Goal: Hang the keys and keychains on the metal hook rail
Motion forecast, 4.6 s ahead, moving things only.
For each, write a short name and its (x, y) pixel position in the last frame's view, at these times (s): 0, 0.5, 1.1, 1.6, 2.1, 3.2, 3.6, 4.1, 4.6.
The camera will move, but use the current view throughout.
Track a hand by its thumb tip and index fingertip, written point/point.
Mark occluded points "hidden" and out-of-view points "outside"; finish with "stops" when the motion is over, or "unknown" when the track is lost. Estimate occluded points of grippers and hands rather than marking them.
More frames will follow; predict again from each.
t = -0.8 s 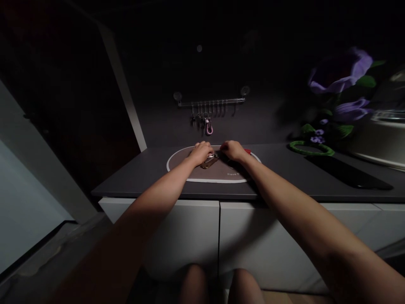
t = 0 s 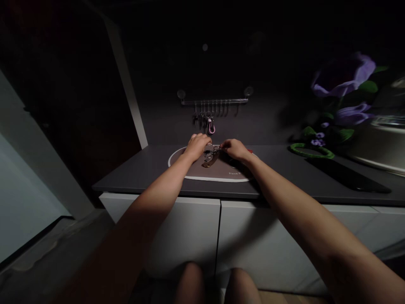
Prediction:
key bunch with brown strap: (211, 156) (213, 150) (223, 142) (222, 140) (220, 143) (223, 140) (223, 124) (219, 120) (219, 123)
left hand: (207, 143)/(211, 145) (206, 136)/(209, 137) (207, 134)/(209, 134) (217, 142)/(217, 143) (215, 135)/(215, 140) (208, 134)/(210, 137) (206, 136)/(208, 142) stops
right hand: (224, 150)/(220, 148) (218, 142)/(215, 142) (223, 131)/(221, 133) (225, 129)/(223, 130) (219, 134)/(219, 135) (220, 130)/(222, 131) (220, 114)/(222, 115) (219, 112)/(220, 111) (219, 116)/(220, 115)

